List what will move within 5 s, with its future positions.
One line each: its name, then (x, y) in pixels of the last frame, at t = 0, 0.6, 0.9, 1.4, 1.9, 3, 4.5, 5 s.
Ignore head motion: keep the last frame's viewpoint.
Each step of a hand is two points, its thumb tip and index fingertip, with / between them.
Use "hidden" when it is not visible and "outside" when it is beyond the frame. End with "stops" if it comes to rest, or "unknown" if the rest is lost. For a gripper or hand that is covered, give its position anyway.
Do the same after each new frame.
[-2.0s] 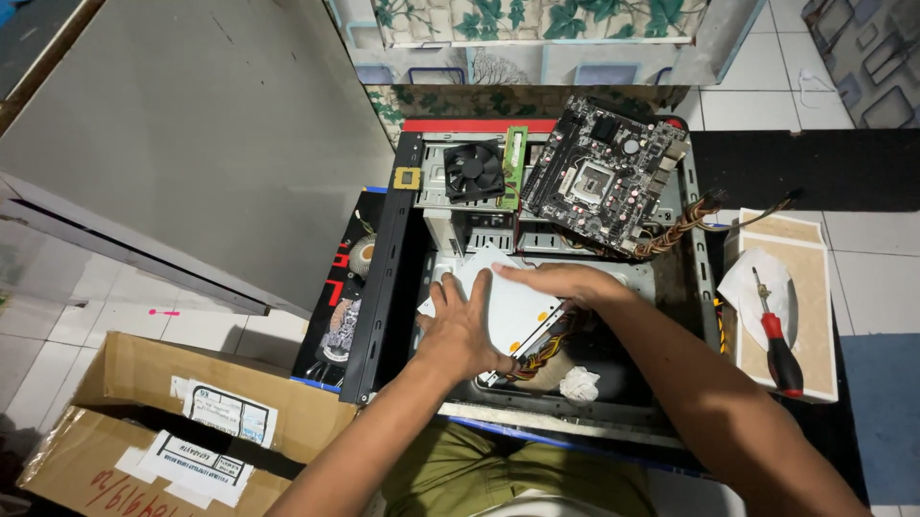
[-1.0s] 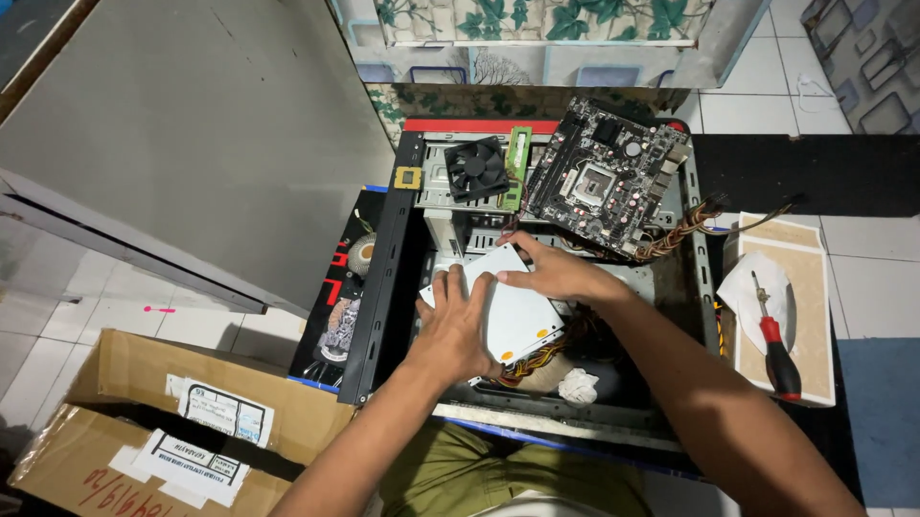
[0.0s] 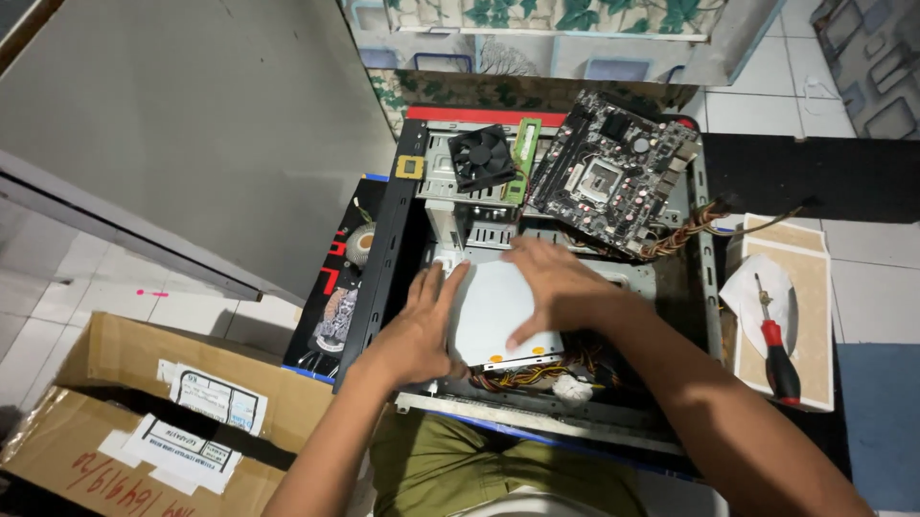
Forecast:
grey metal power supply cover with red and white label: (500, 310) (492, 307) (493, 301) (504, 305) (504, 308) (498, 301) (483, 329) (477, 330)
power supply base with circuit board and wires: (517, 362) (512, 358) (517, 355) (523, 356) (524, 354) (550, 324) (531, 340) (527, 339)
left hand: (465, 381)/(462, 267) (455, 375)/(435, 285) (457, 370)/(436, 278) (483, 372)/(470, 251) (480, 362)/(496, 247) (473, 368)/(501, 254) (498, 322)/(468, 267) (489, 322)/(455, 272)
right hand: (505, 357)/(504, 261) (512, 362)/(457, 285) (517, 360)/(460, 273) (507, 356)/(466, 279) (494, 373)/(479, 277) (553, 259)/(542, 253) (495, 268)/(490, 276) (486, 268)/(484, 274)

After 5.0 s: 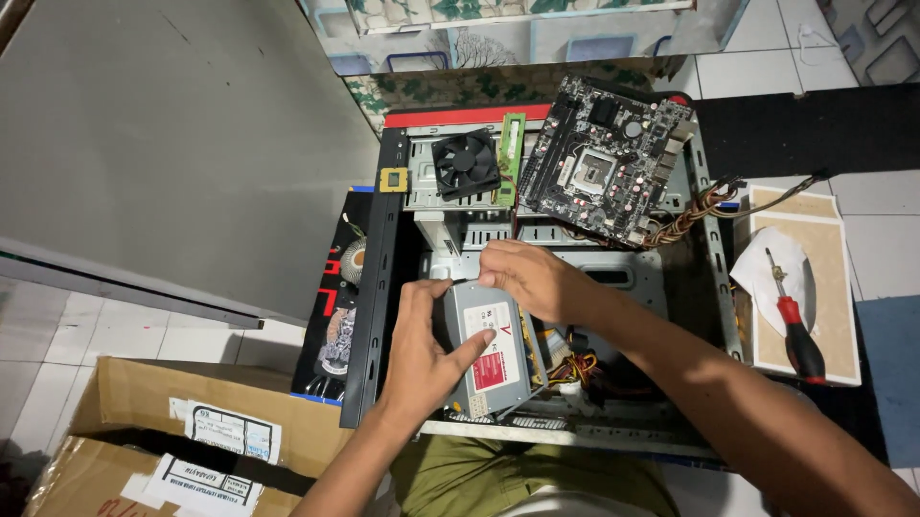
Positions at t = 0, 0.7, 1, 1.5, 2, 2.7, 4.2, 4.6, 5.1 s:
grey metal power supply cover with red and white label: (479, 345) (492, 324) (496, 322) (492, 315) (491, 304) (494, 304) (515, 316) stops
power supply base with circuit board and wires: (532, 349) (544, 350) (546, 348) (544, 342) (541, 340) (539, 345) (555, 317) (556, 318) (554, 336)
left hand: (490, 337)/(450, 288) (519, 353)/(461, 264) (526, 331)/(474, 256) (516, 329)/(475, 252) (509, 375)/(452, 271) (501, 370)/(455, 276) (494, 408)/(493, 247) (530, 412)/(503, 259) (548, 381)/(521, 248)
right hand: (482, 279)/(480, 284) (494, 267)/(499, 271) (498, 265)/(507, 266) (501, 257)/(508, 263) (504, 241)/(511, 251) (507, 318)/(515, 255) (558, 314)/(531, 250) (556, 312)/(535, 254) (568, 348)/(530, 262)

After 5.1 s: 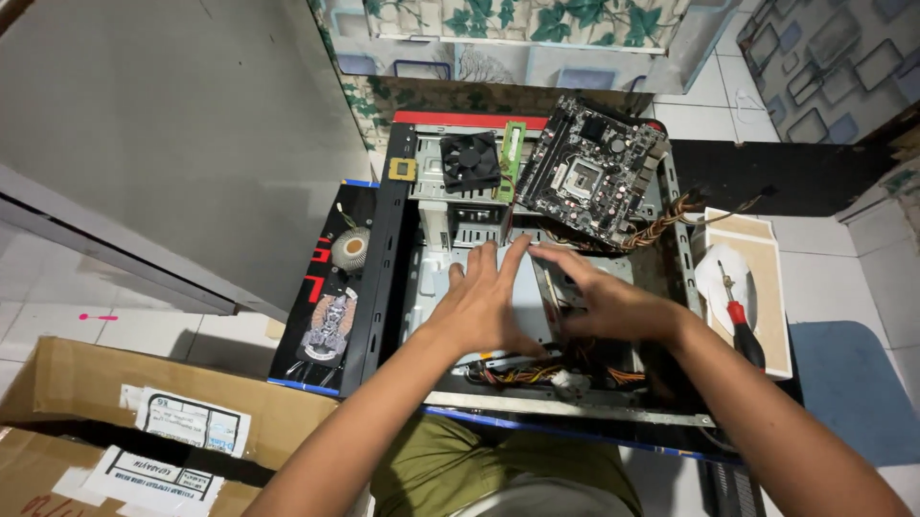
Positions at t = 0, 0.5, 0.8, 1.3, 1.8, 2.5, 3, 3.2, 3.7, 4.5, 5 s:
grey metal power supply cover with red and white label: (520, 299) (525, 288) (513, 296) (508, 294) (509, 313) (512, 326) (515, 336) (519, 332) (521, 328) (520, 332) (525, 307)
power supply base with circuit board and wires: (549, 319) (518, 334) (505, 339) (508, 339) (508, 368) (490, 266) (495, 279) (497, 275) (519, 265) (498, 282) (520, 341)
left hand: (544, 359)/(523, 237) (559, 330)/(538, 221) (547, 335)/(533, 228) (500, 355)/(501, 242) (479, 261)/(478, 240) (481, 275)/(494, 271) (502, 283)/(514, 279) (514, 274)/(514, 277) (527, 274)/(525, 277) (514, 275)/(493, 284) (493, 202)/(491, 246)
right hand: (560, 331)/(529, 252) (542, 350)/(525, 258) (547, 348)/(510, 273) (560, 338)/(520, 289) (493, 291)/(493, 263) (494, 300)/(491, 273) (492, 308)/(503, 281) (504, 299)/(506, 278) (553, 278)/(554, 272) (548, 285)/(560, 289) (552, 233)/(549, 252)

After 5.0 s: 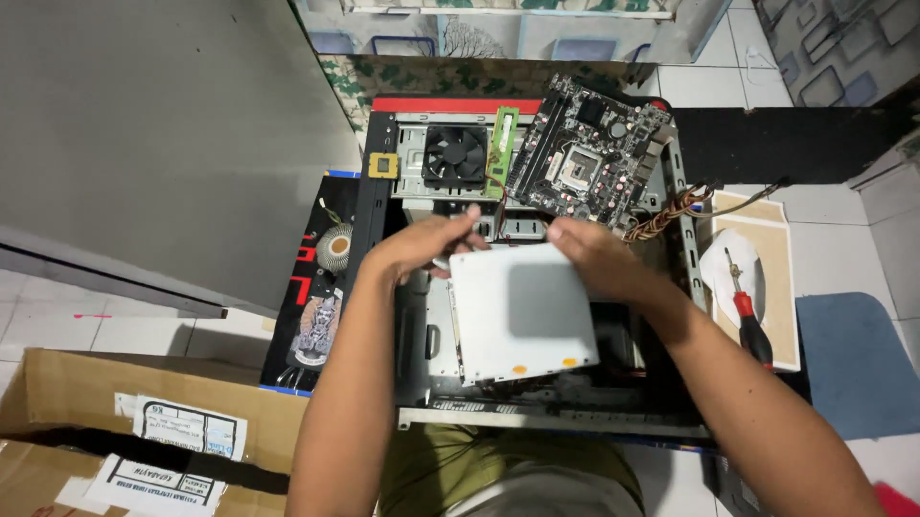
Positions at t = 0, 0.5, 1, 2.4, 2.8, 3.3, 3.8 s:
grey metal power supply cover with red and white label: (520, 312) (555, 237) (497, 270) (434, 267) (422, 267) (459, 265) (587, 315)
left hand: (481, 204)/(483, 246) (477, 267)/(491, 146) (470, 316)/(456, 268) (418, 330)/(367, 290) (415, 334)/(359, 296) (449, 350)/(403, 306) (477, 399)/(454, 314)
right hand: (548, 232)/(545, 250) (594, 210)/(589, 223) (559, 275)/(540, 285) outside outside/(611, 507) (692, 479)/(699, 503) (627, 405)/(637, 361)

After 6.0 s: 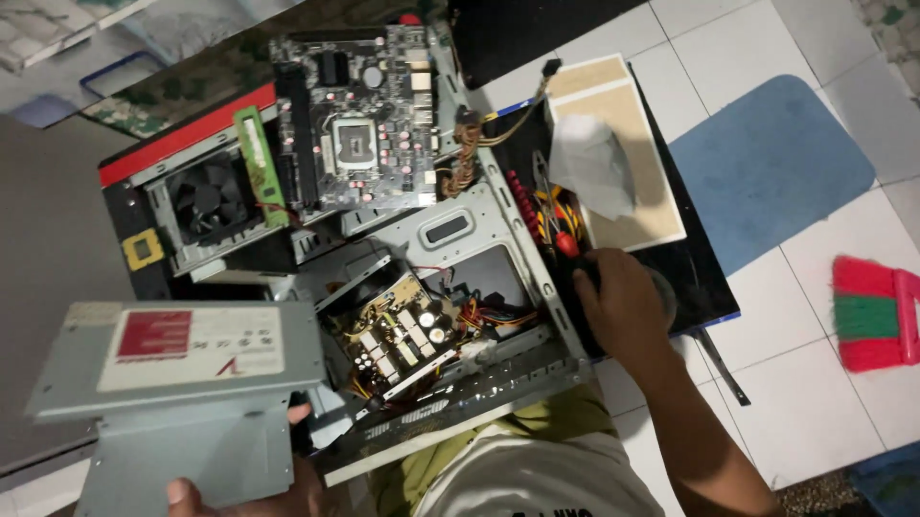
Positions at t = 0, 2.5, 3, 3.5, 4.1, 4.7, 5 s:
grey metal power supply cover with red and white label: (187, 402) hidden hidden (178, 252) (196, 256) (206, 307) (214, 294)
crumpled white tissue: (476, 349) (441, 386) (491, 376) (254, 231) (234, 321) (247, 273) (237, 306)
right hand: (581, 273)/(590, 259) (445, 423)/(465, 414) (506, 393)/(504, 367) (170, 362)/(115, 287) (231, 359)/(211, 334) (259, 293)/(200, 296) (221, 329)/(204, 319)

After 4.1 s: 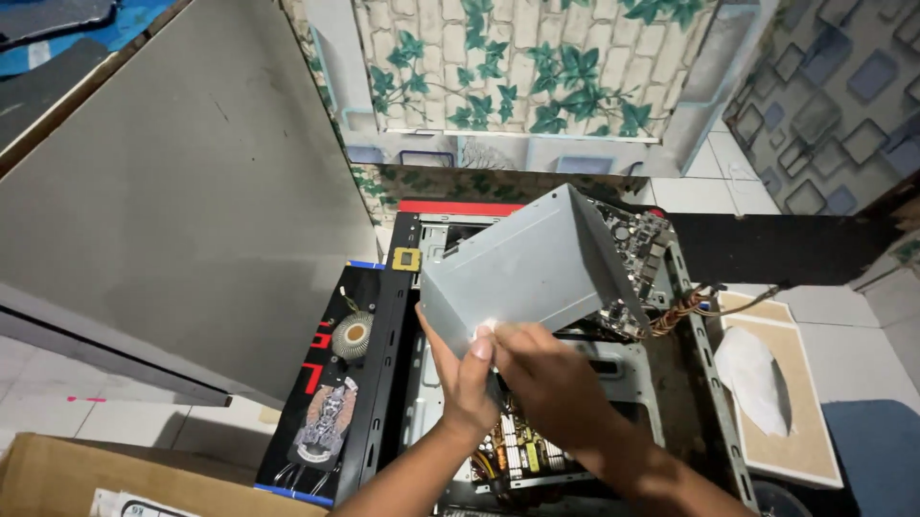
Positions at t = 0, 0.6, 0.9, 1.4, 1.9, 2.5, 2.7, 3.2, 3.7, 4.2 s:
grey metal power supply cover with red and white label: (525, 273) (575, 300) (569, 296) (588, 303) (568, 294) (532, 276) (569, 305) (462, 253) (507, 273) (526, 275)
crumpled white tissue: (486, 332) (514, 304) (498, 322) (502, 301) (495, 320) (482, 321) (496, 310) (509, 339) (478, 332) (466, 331)
left hand: (483, 347)/(426, 292) (519, 359)/(506, 303) (518, 357)/(494, 300) (535, 354)/(513, 320) (519, 345)/(497, 299) (484, 336)/(462, 273) (508, 357)/(505, 305) (394, 295)/(419, 257) (432, 296)/(456, 268) (435, 291)/(451, 239)
right hand: (499, 354)/(494, 329) (536, 319)/(512, 299) (510, 328)/(499, 315) (507, 315)/(502, 299) (506, 327)/(506, 319) (495, 336)/(490, 331) (510, 323)/(497, 307) (527, 344)/(501, 334) (486, 370)/(475, 321) (478, 388)/(463, 327)

